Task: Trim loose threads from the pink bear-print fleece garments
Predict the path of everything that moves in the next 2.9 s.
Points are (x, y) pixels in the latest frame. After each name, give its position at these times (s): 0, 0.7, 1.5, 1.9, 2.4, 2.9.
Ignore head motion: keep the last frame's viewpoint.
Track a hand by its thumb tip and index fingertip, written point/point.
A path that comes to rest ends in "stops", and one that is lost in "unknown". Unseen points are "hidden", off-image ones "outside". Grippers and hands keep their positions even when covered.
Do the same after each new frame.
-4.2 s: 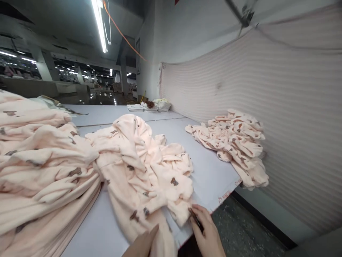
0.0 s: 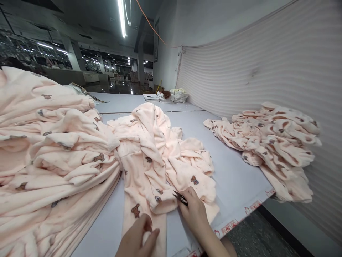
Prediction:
black thread snips: (181, 198) (175, 208) (168, 206) (174, 206) (176, 205) (170, 217)
left hand: (153, 221)/(152, 218) (159, 207)/(156, 200) (157, 211)/(162, 204) (157, 212)/(163, 209) (157, 214)/(159, 218) (139, 224)/(143, 222)
right hand: (183, 199)/(178, 197) (166, 201)/(170, 212) (171, 208)/(166, 204) (170, 208)/(165, 206) (177, 205)/(171, 199) (165, 225)/(160, 211)

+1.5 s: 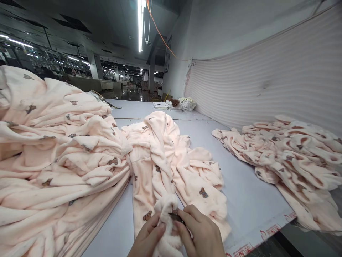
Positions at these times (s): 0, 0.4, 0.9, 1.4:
black thread snips: (178, 218) (184, 220) (186, 219) (180, 231)
left hand: (167, 222)/(172, 215) (167, 224)/(173, 221) (167, 226)/(168, 231) (149, 234)/(153, 233)
right hand: (181, 222)/(176, 216) (180, 221)/(175, 218) (187, 219)/(181, 211) (175, 239)/(170, 224)

